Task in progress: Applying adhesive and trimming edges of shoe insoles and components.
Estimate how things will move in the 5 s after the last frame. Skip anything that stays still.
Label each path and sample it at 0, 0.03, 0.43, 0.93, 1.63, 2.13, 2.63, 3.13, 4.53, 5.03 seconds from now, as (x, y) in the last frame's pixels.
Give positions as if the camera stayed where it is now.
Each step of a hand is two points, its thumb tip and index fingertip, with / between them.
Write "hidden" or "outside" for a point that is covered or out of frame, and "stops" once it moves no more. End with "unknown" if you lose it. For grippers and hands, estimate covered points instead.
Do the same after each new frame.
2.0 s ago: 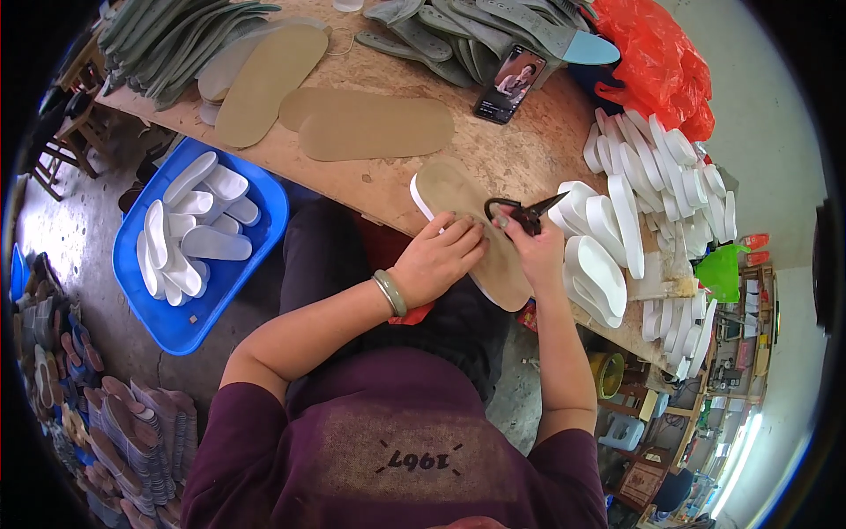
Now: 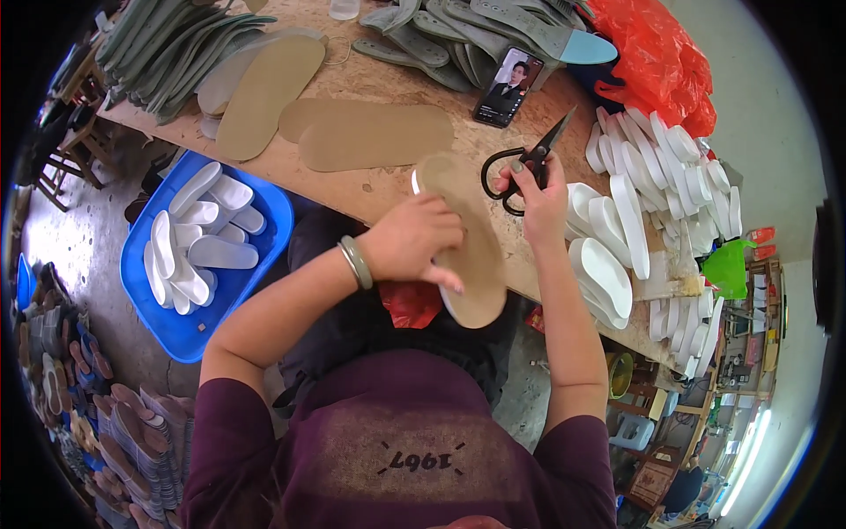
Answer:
white insole with tan fabric cover: (463, 239) (456, 237) (442, 234) (441, 237) (454, 247) (456, 246) (460, 242) (431, 218) (435, 200) (430, 206)
black scissors: (531, 161) (532, 161) (453, 190) (442, 182) (482, 138) (496, 147) (566, 191) (500, 201) (572, 194) (533, 193)
left hand: (461, 290)/(462, 248) (462, 282)/(455, 241) (482, 285)/(463, 214) (482, 293)/(465, 219) (494, 296)/(477, 231) (497, 293)/(480, 236) (470, 298)/(484, 244) (456, 273)/(474, 235) (476, 257)/(496, 232) (475, 264)/(491, 240)
right hand: (513, 164)/(519, 153) (513, 165)/(521, 153) (448, 189)/(443, 173) (438, 176)/(432, 160) (476, 152)/(482, 126) (484, 156)/(500, 132) (548, 189)/(565, 169) (490, 207)/(492, 200) (548, 191)/(552, 177) (516, 207)/(526, 183)

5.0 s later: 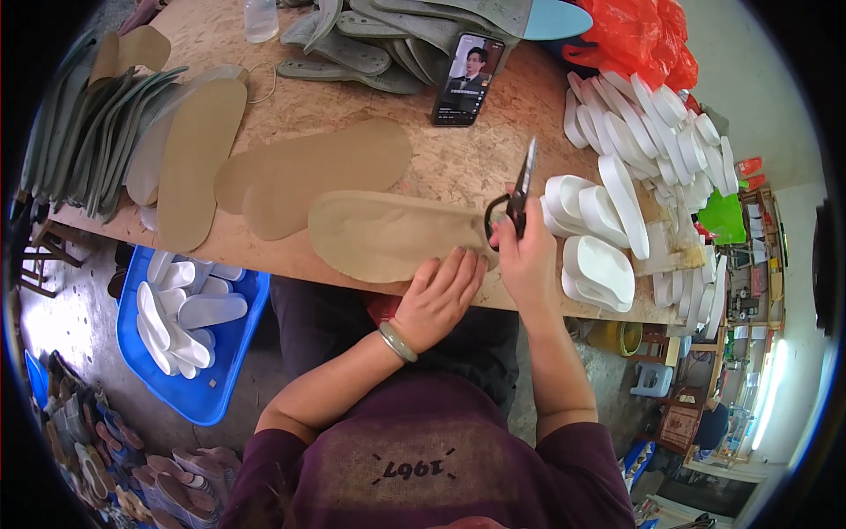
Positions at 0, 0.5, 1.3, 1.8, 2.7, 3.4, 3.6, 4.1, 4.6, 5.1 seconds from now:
black scissors: (517, 202) (524, 209) (473, 266) (521, 210) (520, 218) (493, 200) (462, 208) (399, 201) (412, 181) (461, 134)
left hand: (465, 289)/(478, 262) (465, 288)/(479, 258) (451, 287)/(465, 260) (453, 285)/(469, 262) (453, 284)/(470, 263) (455, 282)/(470, 259) (457, 284)/(470, 259) (429, 287)/(444, 257) (423, 289)/(443, 256) (416, 288)/(433, 258)
right hand: (500, 222)/(507, 192) (504, 219)/(511, 195) (474, 264)/(461, 247) (486, 217)/(488, 199) (489, 218)/(484, 202) (474, 202)/(471, 181) (444, 216)/(437, 201) (410, 200)/(389, 185) (407, 194)/(399, 172) (434, 144)/(421, 131)

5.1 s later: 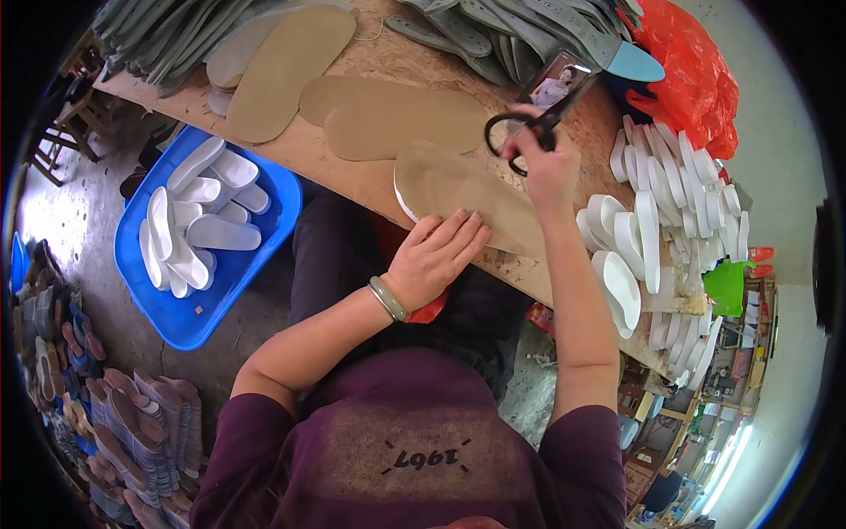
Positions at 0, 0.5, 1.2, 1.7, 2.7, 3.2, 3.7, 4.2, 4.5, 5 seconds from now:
white insole with tan fabric cover: (465, 197) (464, 198) (456, 195) (463, 189) (461, 194) (459, 198) (467, 208) (466, 230) (465, 232) (463, 238)
black scissors: (541, 126) (530, 122) (522, 130) (536, 125) (447, 138) (446, 201) (510, 113) (496, 142) (513, 121) (486, 156)
left hand: (459, 252)/(483, 226) (460, 250)/(483, 226) (459, 250)/(483, 227) (461, 244)/(483, 220) (460, 243)/(476, 226) (459, 246)/(475, 230) (469, 268)/(472, 233) (500, 268)/(486, 199) (497, 278)/(490, 207) (486, 285)/(491, 212)
right hand: (516, 126)/(507, 112) (493, 133)/(492, 115) (490, 138)/(487, 126) (508, 123)/(505, 111) (438, 149)/(436, 136) (438, 190)/(420, 178) (494, 102)/(490, 89) (483, 157)/(479, 139) (504, 130)/(505, 112) (477, 157)/(472, 139)

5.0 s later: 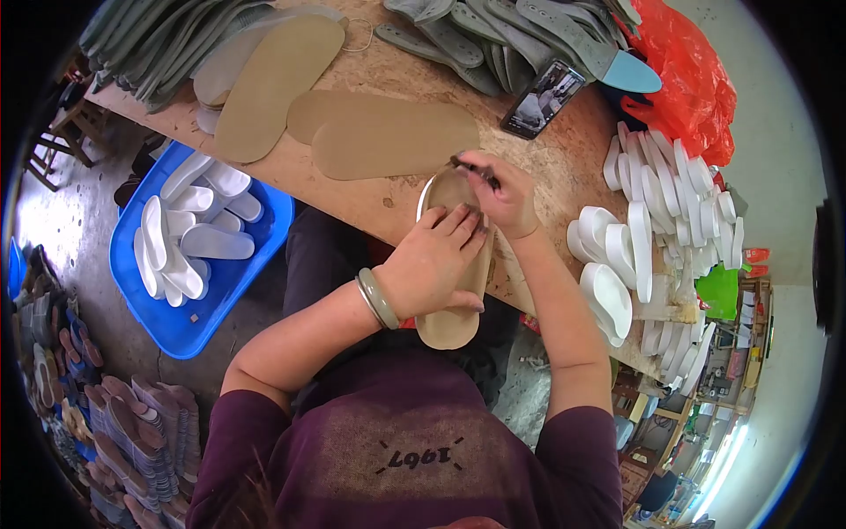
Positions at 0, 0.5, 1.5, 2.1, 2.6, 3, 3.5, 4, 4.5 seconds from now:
white insole with tan fabric cover: (453, 254) (454, 253) (436, 252) (421, 239) (429, 219) (431, 226) (432, 217) (450, 203) (447, 216)
black scissors: (477, 172) (476, 164) (577, 186) (476, 187) (546, 177) (553, 189) (547, 169) (481, 214) (419, 121)
left hand: (476, 301)/(482, 229) (477, 301)/(481, 228) (470, 285)/(480, 228) (457, 273)/(485, 238) (482, 289)/(496, 230) (488, 298)/(497, 237) (487, 295)/(499, 242) (480, 313)/(498, 273) (482, 316)/(494, 281)
right hand: (469, 173)/(463, 155) (474, 166)/(474, 150) (556, 183)/(561, 171) (469, 187)/(461, 170) (529, 179)/(528, 167) (524, 190)/(527, 177) (528, 181)/(529, 171) (485, 223)/(483, 205) (418, 138)/(418, 126)

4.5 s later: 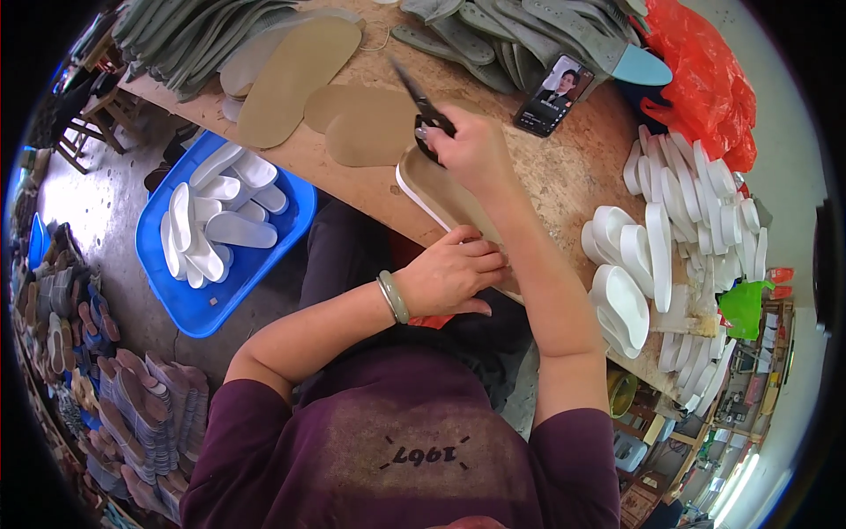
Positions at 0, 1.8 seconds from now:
white insole with tan fabric cover: (456, 209) (419, 204)
black scissors: (428, 115) (548, 177)
left hand: (487, 312)/(501, 276) (358, 230)/(356, 216)
right hand: (427, 131)/(428, 120) (546, 183)/(558, 163)

